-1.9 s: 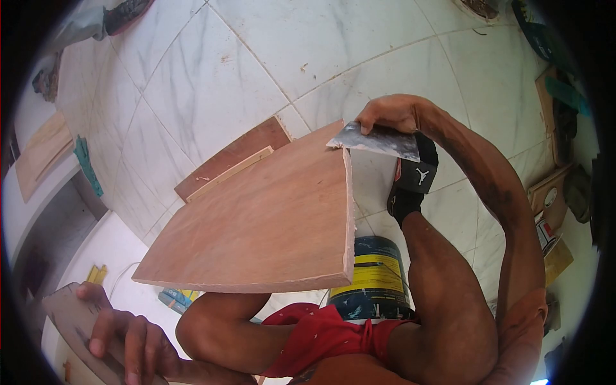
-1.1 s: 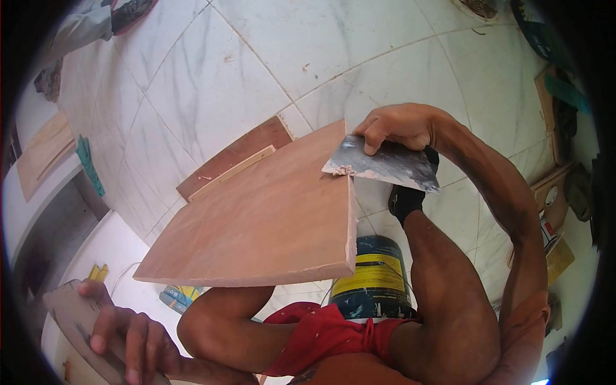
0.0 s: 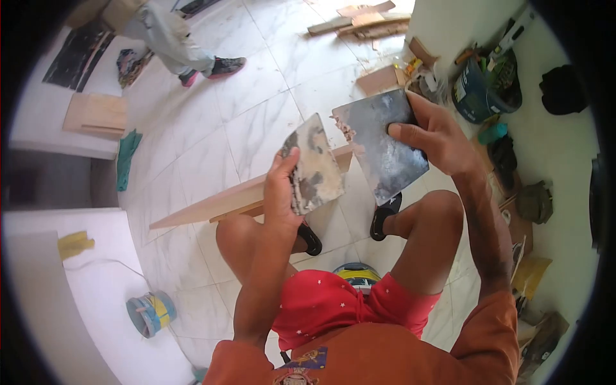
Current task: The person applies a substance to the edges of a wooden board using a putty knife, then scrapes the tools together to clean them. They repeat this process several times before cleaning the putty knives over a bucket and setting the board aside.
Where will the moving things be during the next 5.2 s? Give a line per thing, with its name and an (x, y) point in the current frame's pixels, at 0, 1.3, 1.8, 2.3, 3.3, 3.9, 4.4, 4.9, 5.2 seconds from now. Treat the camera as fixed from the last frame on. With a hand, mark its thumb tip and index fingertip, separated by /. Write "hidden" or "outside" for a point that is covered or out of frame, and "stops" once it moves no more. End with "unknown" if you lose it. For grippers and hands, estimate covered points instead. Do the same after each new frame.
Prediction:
dark metal putty scraper: (381, 142) (193, 312) (227, 278) (299, 304) (256, 334) (198, 325) (179, 328) (153, 321) (123, 335)
putty-stained pale scraper: (313, 166) (189, 318) (179, 299) (166, 297) (172, 352) (142, 337) (132, 337) stops
dark blue lidded bucket with yellow label: (356, 276) (356, 276) (356, 276) (335, 285) (279, 315) (207, 315) (178, 319) (172, 320) (172, 320)
left hand: (293, 147)/(300, 141) (175, 318)/(174, 307) (167, 302)/(167, 296) (157, 299)/(159, 295) (171, 354)/(175, 351) (140, 341)/(145, 340) (130, 340)/(132, 339) stops
right hand: (394, 129)/(380, 106) (214, 313)/(191, 326) (237, 276)/(230, 275) (289, 301)/(297, 301) (250, 335)/(258, 323) (195, 325)/(200, 323) (177, 327)/(180, 327) (149, 320)/(153, 317) (124, 331)/(122, 334)

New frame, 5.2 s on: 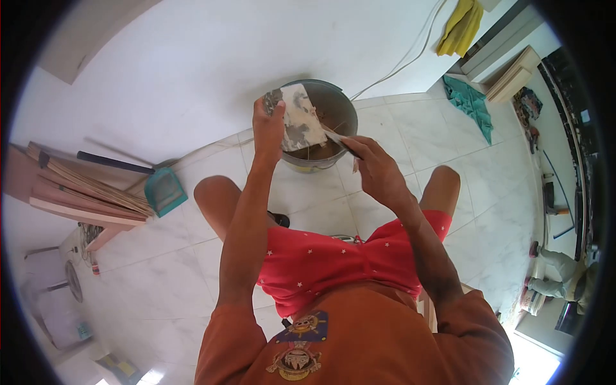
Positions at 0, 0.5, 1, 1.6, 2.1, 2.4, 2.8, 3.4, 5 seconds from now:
dark metal putty scraper: (339, 141) (329, 132) (319, 137) (322, 115) (345, 113) (332, 117) (343, 149) (365, 119) hidden
putty-stained pale scraper: (296, 117) (304, 118) (300, 126) (305, 130) (301, 127) (304, 132) (282, 109) (283, 114) (308, 112)
left hand: (282, 104)/(275, 97) (295, 105)/(287, 96) (293, 114)/(284, 105) (293, 114)/(287, 105) (294, 113)/(295, 112) (301, 115)/(305, 116) (273, 106)/(276, 103) (286, 118)/(278, 101) (302, 110)/(305, 101)
right hand: (358, 161)/(347, 143) (344, 153)/(322, 137) (334, 143)/(317, 129) (335, 131)/(324, 114) (351, 96)/(341, 102) (336, 102)/(327, 108) (342, 134)/(338, 139) (371, 130)/(370, 126) (573, 260)/(579, 258)

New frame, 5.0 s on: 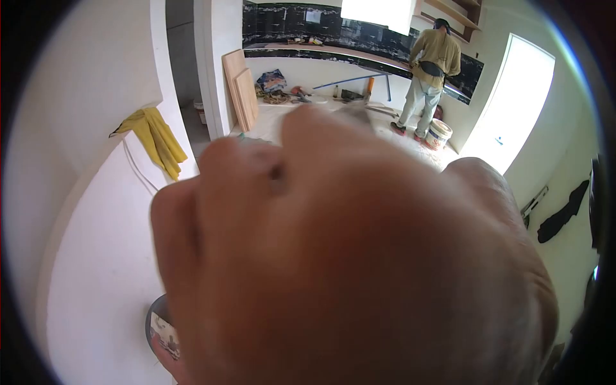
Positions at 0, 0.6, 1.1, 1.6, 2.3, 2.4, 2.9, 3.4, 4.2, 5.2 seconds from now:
dark metal putty scraper: (354, 115) (225, 209) (160, 268) (194, 271) (185, 288) (184, 290) (181, 297) (179, 302) (176, 300) (173, 303)
left hand: (161, 339)/(157, 329) (179, 338)/(164, 334) (158, 336)/(158, 327) (157, 338)/(155, 330) (167, 351)/(156, 341) (167, 352)/(155, 340) (167, 351)/(153, 339) (167, 352)/(151, 338) (165, 349)/(151, 337) (169, 346)/(155, 338)
right hand: (298, 254)/(306, 233) (281, 267)/(280, 246) (204, 262)/(202, 247) (203, 274)/(190, 267) (194, 291)/(182, 286) (193, 294)/(181, 289) (191, 302)/(179, 295) (189, 307)/(180, 304) (186, 311)/(179, 306) (186, 318)/(181, 309)

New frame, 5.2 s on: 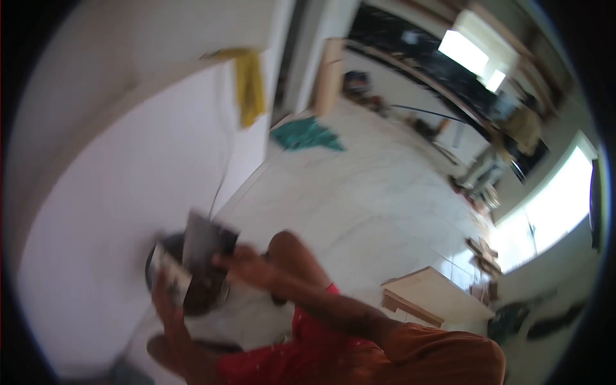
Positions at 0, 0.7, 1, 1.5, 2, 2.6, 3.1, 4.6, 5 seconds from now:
dark metal putty scraper: (209, 245) (181, 273) (189, 288) (186, 282) (191, 281) (193, 281) (190, 272) (195, 246) (196, 293)
putty-stained pale scraper: (170, 274) (165, 280) (161, 284) (165, 288) (168, 288) (169, 289) (174, 286) (157, 290) (163, 288)
left hand: (173, 286)/(159, 271) (153, 275)/(157, 270) (152, 276)/(151, 271) (157, 279)/(151, 275) (161, 277)/(154, 274) (161, 279)/(154, 276) (160, 279)/(154, 276) (145, 285)/(145, 282) (151, 282)/(158, 278)
right hand: (218, 267)/(215, 256) (194, 281)/(170, 269) (206, 290)/(166, 283) (212, 288)/(171, 281) (213, 280)/(173, 274) (211, 279)/(174, 273) (205, 275)/(177, 263) (201, 256)/(196, 251) (210, 293)/(175, 289)

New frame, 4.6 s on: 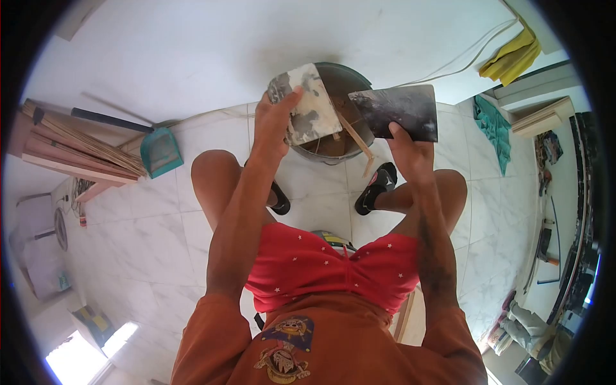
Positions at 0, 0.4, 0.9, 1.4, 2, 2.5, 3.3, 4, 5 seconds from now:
dark metal putty scraper: (397, 113) (360, 151) (386, 123) (379, 128) (353, 157) (392, 124) (386, 111) (368, 119) (370, 118)
putty-stained pale scraper: (305, 104) (315, 109) (312, 111) (293, 108) (300, 110) (311, 108) (324, 118) (320, 120) (325, 122)
left hand: (301, 88)/(298, 86) (310, 92)/(318, 95) (307, 95)/(315, 98) (286, 89)/(292, 88) (297, 93)/(304, 93) (317, 98)/(300, 89) (329, 104)/(316, 93) (324, 107)/(312, 94) (331, 113)/(317, 99)
right hand: (392, 125)/(390, 115) (368, 165)/(346, 126) (380, 144)/(374, 108) (384, 161)/(372, 130) (372, 180)/(348, 139) (397, 134)/(388, 129) (381, 123)/(372, 131) (355, 133)/(353, 134) (359, 130)/(357, 133)

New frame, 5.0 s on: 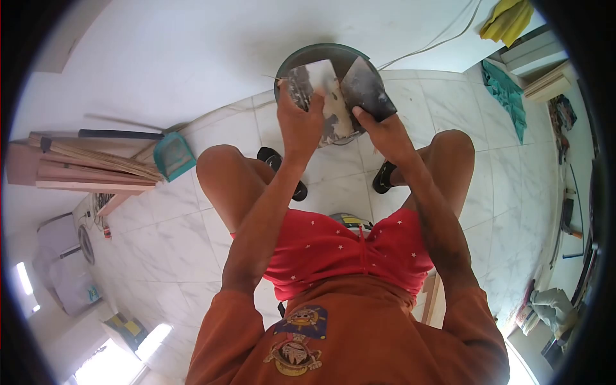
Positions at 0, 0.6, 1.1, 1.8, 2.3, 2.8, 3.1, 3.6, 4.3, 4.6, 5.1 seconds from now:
dark metal putty scraper: (367, 91) (378, 89) (367, 92) (367, 95) (362, 95) (357, 106) (357, 113) (360, 114) (357, 124) stops
left hand: (323, 91)/(307, 80) (309, 86)/(297, 78) (314, 87)/(299, 79) (303, 86)/(292, 79) (306, 85)/(295, 79) (307, 88)/(296, 81) (311, 88)/(299, 80) (318, 90)/(305, 82) (321, 95)/(309, 82) (322, 92)/(311, 81) (321, 89)/(309, 78)
right hand: (356, 105)/(357, 109) (369, 101)/(367, 97) (355, 107)/(355, 101) (359, 108)/(358, 99) (356, 107)/(356, 108) (352, 115)/(352, 116) (352, 118)/(353, 122) (353, 116)/(355, 117) (349, 120)/(351, 119) (351, 123)/(353, 125) (350, 125)/(353, 125)

